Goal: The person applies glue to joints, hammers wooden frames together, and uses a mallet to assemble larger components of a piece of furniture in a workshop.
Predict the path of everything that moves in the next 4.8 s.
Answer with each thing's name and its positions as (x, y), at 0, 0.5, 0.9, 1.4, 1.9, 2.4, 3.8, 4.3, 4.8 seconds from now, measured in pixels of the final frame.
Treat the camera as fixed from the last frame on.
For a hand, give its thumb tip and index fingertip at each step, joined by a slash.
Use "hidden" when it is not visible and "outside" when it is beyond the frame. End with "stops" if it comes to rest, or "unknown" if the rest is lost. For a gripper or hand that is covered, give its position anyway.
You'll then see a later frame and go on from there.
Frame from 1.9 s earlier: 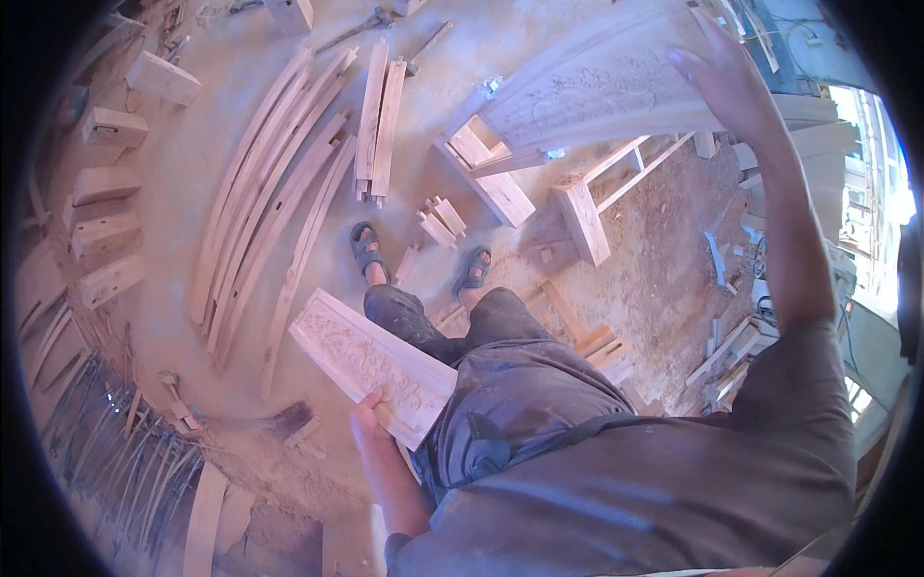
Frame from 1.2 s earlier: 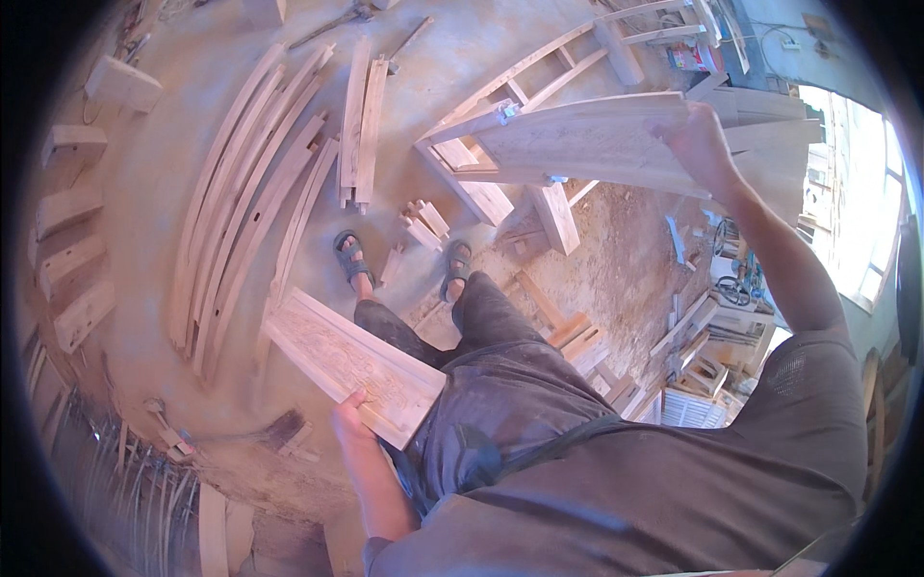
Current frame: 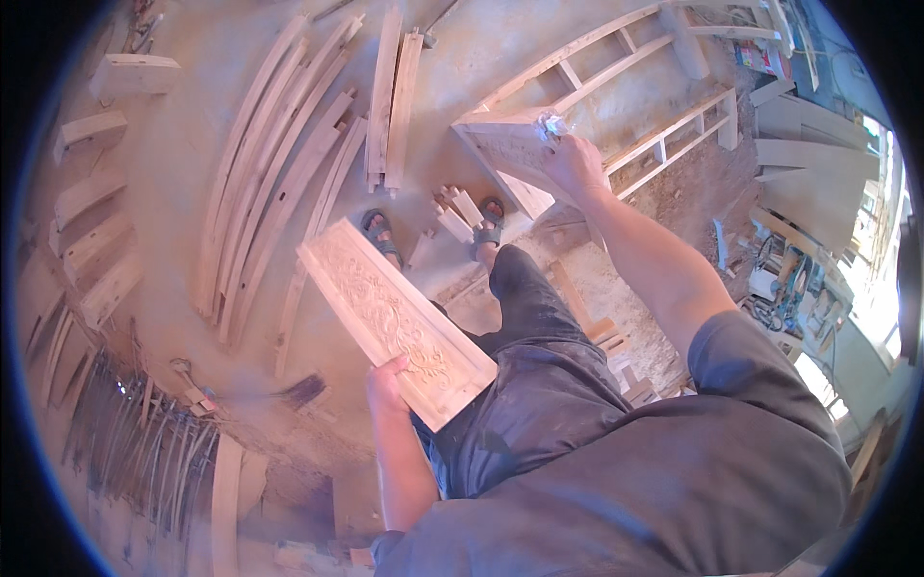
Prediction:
carved wooden panel: (511, 146) (538, 164) stops
carved wooden panel: (393, 320) (335, 292) (363, 235) (381, 82) outside outside outside outside outside
left hand: (403, 359)/(400, 343) (351, 367)/(345, 337) (356, 367)/(347, 335) (262, 289)/(266, 250) (243, 135)/(256, 101) outside outside outside outside
right hand: (549, 152)/(560, 152) (474, 251)/(473, 223) (395, 267)/(391, 243) (395, 140)/(402, 114) (444, 15)/(443, 4) outside (715, 64)/(703, 62) (718, 75)/(715, 79) (798, 97)/(796, 102)

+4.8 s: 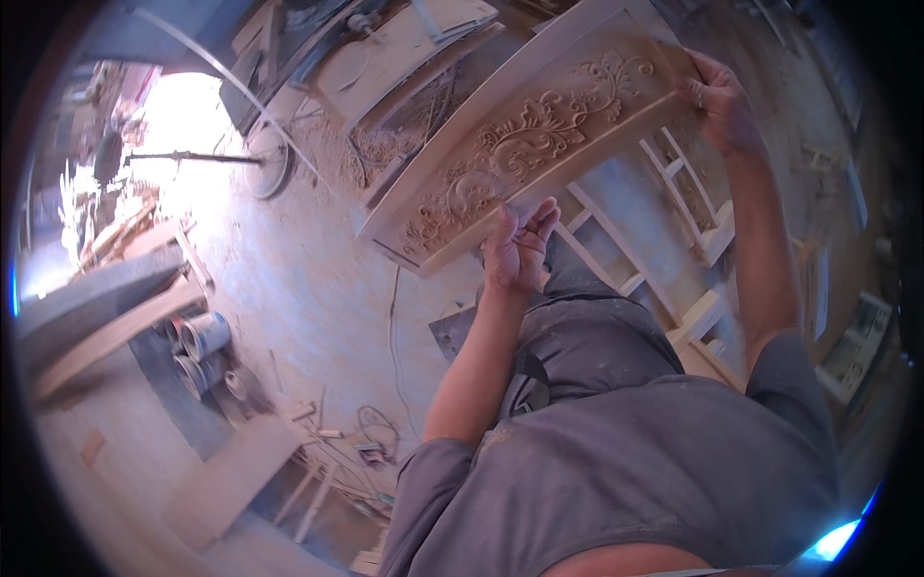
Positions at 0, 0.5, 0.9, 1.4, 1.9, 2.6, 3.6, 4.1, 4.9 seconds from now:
carved wooden panel: (520, 141) (478, 117) (526, 93) (539, 73) (542, 49) (539, 46) (526, 11) outside outside
left hand: (503, 210)/(522, 193) (437, 258)/(452, 218) (498, 251)/(472, 221) (513, 88)/(522, 80) (524, 66)/(548, 74) (496, 88)/(514, 94) (487, 67)/(510, 73) (486, 63)/(505, 66) (490, 69)/(507, 79)
right hand: (678, 73)/(658, 52) (562, 46)/(556, 42) (548, 71)/(532, 62) (586, 19)/(561, 32) outside outside outside outside outside

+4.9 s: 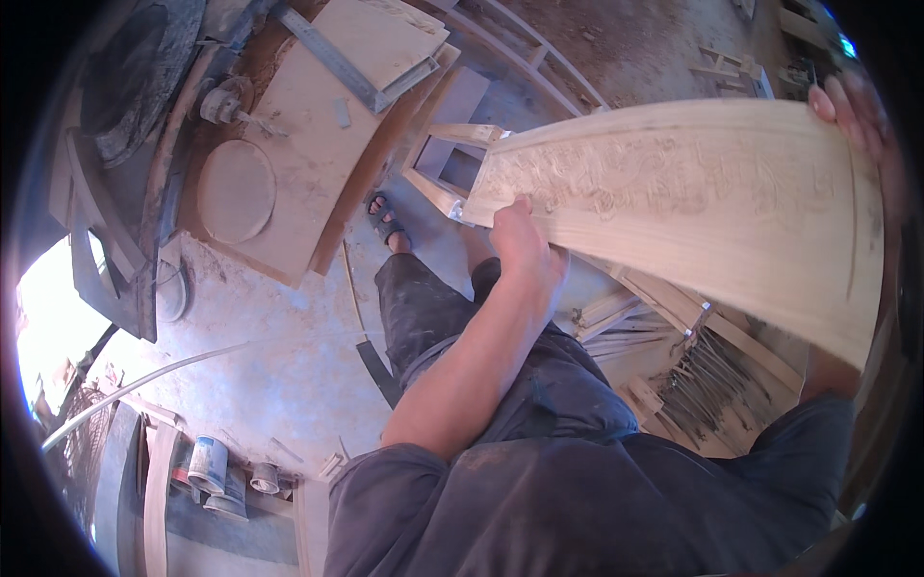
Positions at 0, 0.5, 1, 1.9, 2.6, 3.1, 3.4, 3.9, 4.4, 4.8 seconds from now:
carved wooden panel: (671, 190) (660, 190) (668, 193) (653, 231) (619, 246) (573, 228) (542, 214) (503, 190) (487, 170) (476, 164)
left hand: (523, 193)/(530, 185) (528, 192)/(530, 181) (526, 197)/(527, 187) (511, 184)/(515, 181) (489, 198)/(500, 194) (492, 205)/(505, 199) (487, 206)/(501, 197) (476, 220)/(484, 206) (533, 226)/(508, 187) (529, 205)/(521, 176)

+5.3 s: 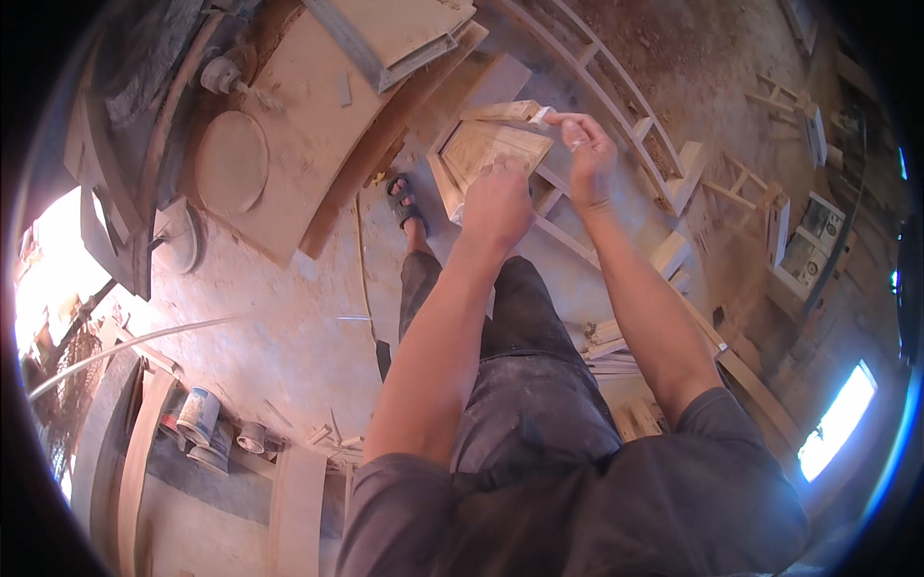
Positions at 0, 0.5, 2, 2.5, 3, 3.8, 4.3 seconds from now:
wooden-handled hammer: hidden hidden hidden (605, 340) (569, 325) (562, 298) (550, 194)
left hand: (519, 195)/(513, 175) (533, 194)/(514, 169) (480, 143)/(463, 134) (444, 101)/(407, 91) (480, 126)/(440, 94) (477, 151)/(447, 123) (481, 153)/(473, 142)
right hand: (567, 127)/(552, 124) (566, 101)/(533, 109) (514, 285)/(510, 281) (528, 319)/(522, 320) (558, 336)/(555, 337) (535, 308)/(530, 306) (472, 171)/(468, 176)

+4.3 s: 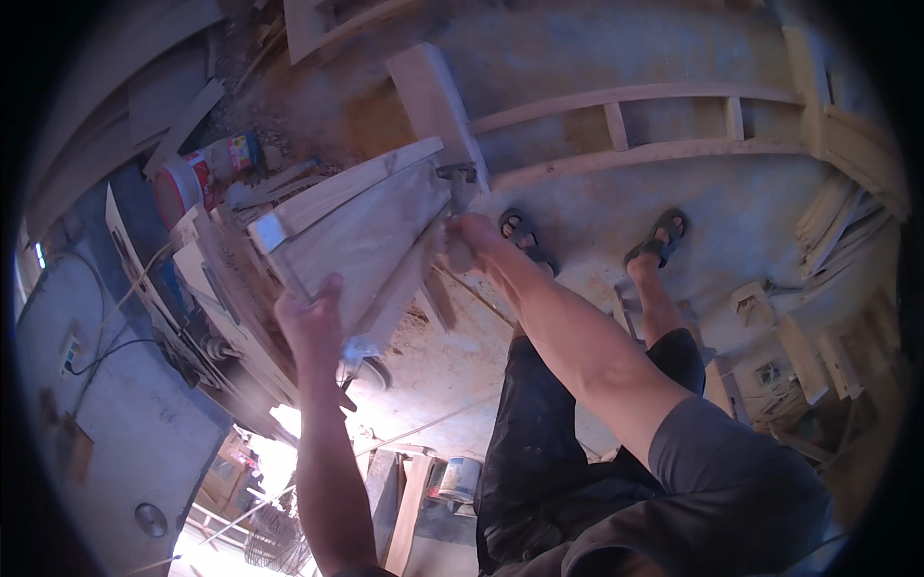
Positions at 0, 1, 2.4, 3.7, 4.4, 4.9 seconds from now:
wooden-handled hammer: (459, 216) (321, 277) (361, 246) (492, 378) (550, 245) (368, 98)
left hand: (335, 276)/(329, 266) (352, 271)/(359, 262) (329, 307)/(354, 281) (376, 349)/(391, 332) (383, 351)/(407, 325) (351, 367)/(393, 325)
right hand: (446, 218)/(445, 229) (400, 270)/(385, 234) (345, 330)/(321, 289) (530, 393)/(520, 367) (518, 288)/(519, 256) (383, 131)/(382, 113)

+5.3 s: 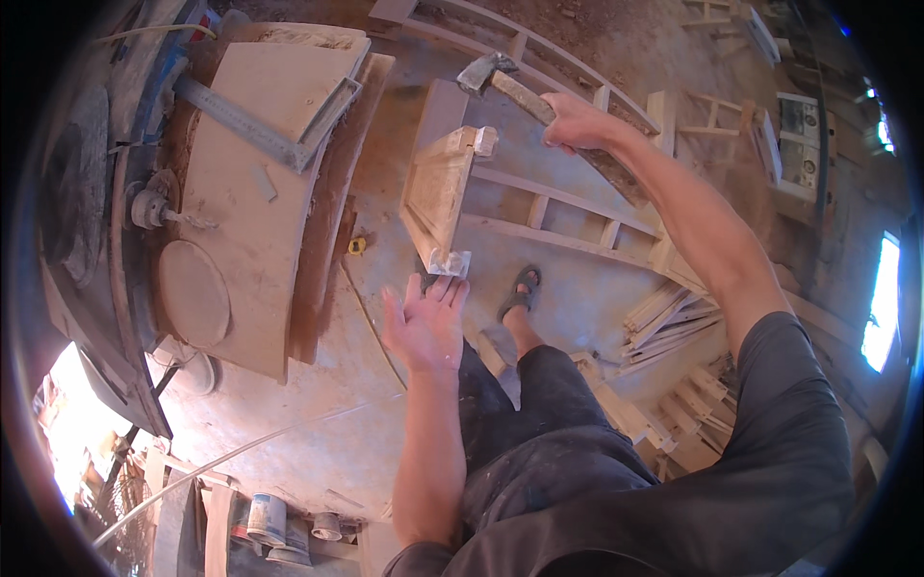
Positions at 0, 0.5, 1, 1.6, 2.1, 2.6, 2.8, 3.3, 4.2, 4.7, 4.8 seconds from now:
wooden-handled hammer: (537, 110) (537, 122) (486, 219) (571, 371) (667, 372) (731, 311) (741, 304) (736, 282) (731, 320) (695, 330) (684, 334)
left hand: (386, 290)/(429, 266) (387, 292)/(420, 265) (382, 290)/(407, 260) (408, 260)/(401, 257) (508, 296)/(484, 272) (632, 256)/(611, 237) (641, 251)/(619, 230) (705, 284)/(687, 268) (698, 287)/(681, 272) (666, 301)/(644, 285) (648, 304)/(624, 287)
right hand: (556, 142)/(545, 128) (561, 150)/(555, 129) (513, 250)/(507, 221) (563, 363)/(562, 369) (665, 367)/(661, 368) (731, 311)/(732, 316) (735, 305)/(734, 309) (731, 295)/(731, 296) (733, 309)/(731, 312) (696, 315)/(697, 320) (685, 319)/(687, 324)

